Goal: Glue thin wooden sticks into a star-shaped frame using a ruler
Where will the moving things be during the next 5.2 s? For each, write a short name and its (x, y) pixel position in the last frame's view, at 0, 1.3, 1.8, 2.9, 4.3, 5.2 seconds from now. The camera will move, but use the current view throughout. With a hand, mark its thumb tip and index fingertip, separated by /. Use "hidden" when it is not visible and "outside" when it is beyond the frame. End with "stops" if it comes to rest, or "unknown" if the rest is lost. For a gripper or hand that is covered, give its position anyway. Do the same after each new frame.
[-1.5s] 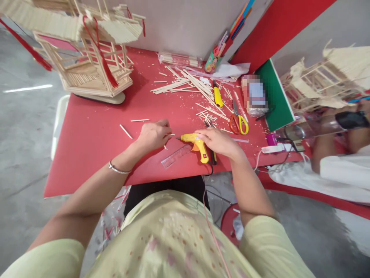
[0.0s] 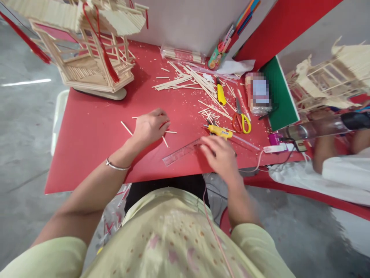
clear plastic ruler: (182, 152) (159, 149) (159, 147) (161, 147) (161, 148) (156, 153)
left hand: (168, 122)/(169, 124) (142, 142)/(144, 143) (141, 142)/(145, 143) (141, 142)/(144, 143) (142, 140)/(145, 142) (142, 138)/(147, 138)
right hand: (204, 145)/(200, 135) (172, 159)/(171, 156) (170, 158)/(172, 154) (172, 157)/(172, 153) (173, 156)/(173, 152) (168, 162)/(169, 158)

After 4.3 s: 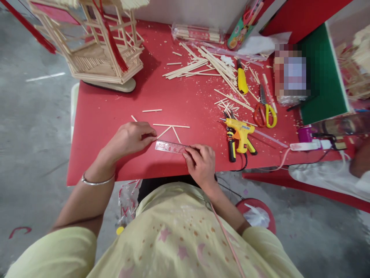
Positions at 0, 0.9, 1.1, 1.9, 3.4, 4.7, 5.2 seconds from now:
left hand: (153, 136)/(156, 137) (153, 133)/(158, 133) (150, 128)/(154, 128) (154, 130)/(154, 131) (156, 134)/(157, 137) (155, 135)/(157, 137) (161, 137)/(157, 136)
right hand: (186, 154)/(186, 149) (181, 160)/(181, 155) (180, 160)/(181, 156) (182, 153)/(181, 149) (183, 158)/(183, 152) stops

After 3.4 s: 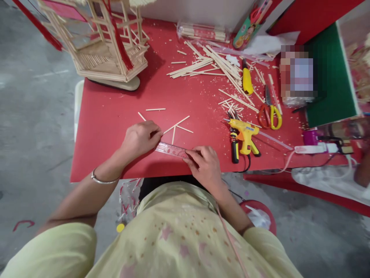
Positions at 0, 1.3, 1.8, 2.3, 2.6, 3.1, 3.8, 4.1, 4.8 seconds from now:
left hand: (160, 133)/(159, 137) (158, 135)/(160, 136) (164, 137)/(160, 136) (164, 138)/(164, 135) (162, 138)/(164, 136) (162, 139)/(162, 135) (163, 138)/(164, 135) (164, 138)/(165, 135) (164, 137)/(168, 137)
right hand: (186, 158)/(186, 152) (185, 160)/(186, 155) (186, 160)/(188, 153) (176, 141)/(170, 140) stops

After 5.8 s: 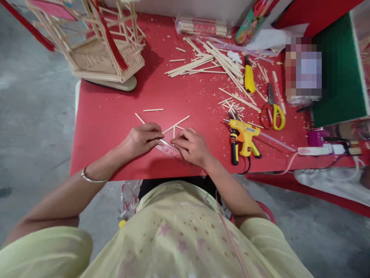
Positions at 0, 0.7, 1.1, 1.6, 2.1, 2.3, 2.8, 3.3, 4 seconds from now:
right hand: (176, 143)/(170, 143) (172, 150)/(170, 143) (173, 149)/(170, 143) stops

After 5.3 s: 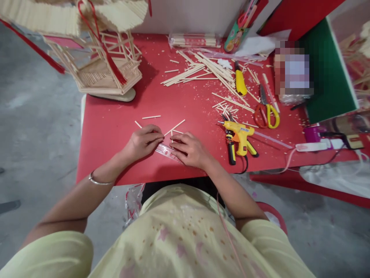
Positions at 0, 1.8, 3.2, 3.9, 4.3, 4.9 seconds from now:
yellow hot glue gun: (240, 134) (240, 128) (191, 121) stops
clear plastic ruler: (171, 154) (181, 159) stops
right hand: (173, 152)/(168, 147) (238, 140)/(241, 136) (191, 130)/(202, 117) stops

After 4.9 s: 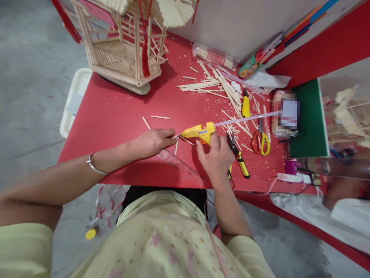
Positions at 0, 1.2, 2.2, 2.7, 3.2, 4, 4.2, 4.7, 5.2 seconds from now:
yellow hot glue gun: (201, 132) (202, 132) (201, 133) (238, 154) (243, 155) (247, 161) (247, 161) (249, 159) (238, 153)
clear plastic ruler: (181, 168) (181, 168) (181, 168) (181, 168) (181, 168) (175, 162) (176, 162) (183, 167) (183, 167)
right hand: (199, 141)/(211, 131) (202, 142)/(212, 131) (200, 142)/(211, 132) (229, 161)/(239, 159) (246, 169)/(250, 161) (181, 172)/(178, 165) (181, 172)/(178, 165) (231, 172)/(235, 160) (239, 168)/(244, 160)

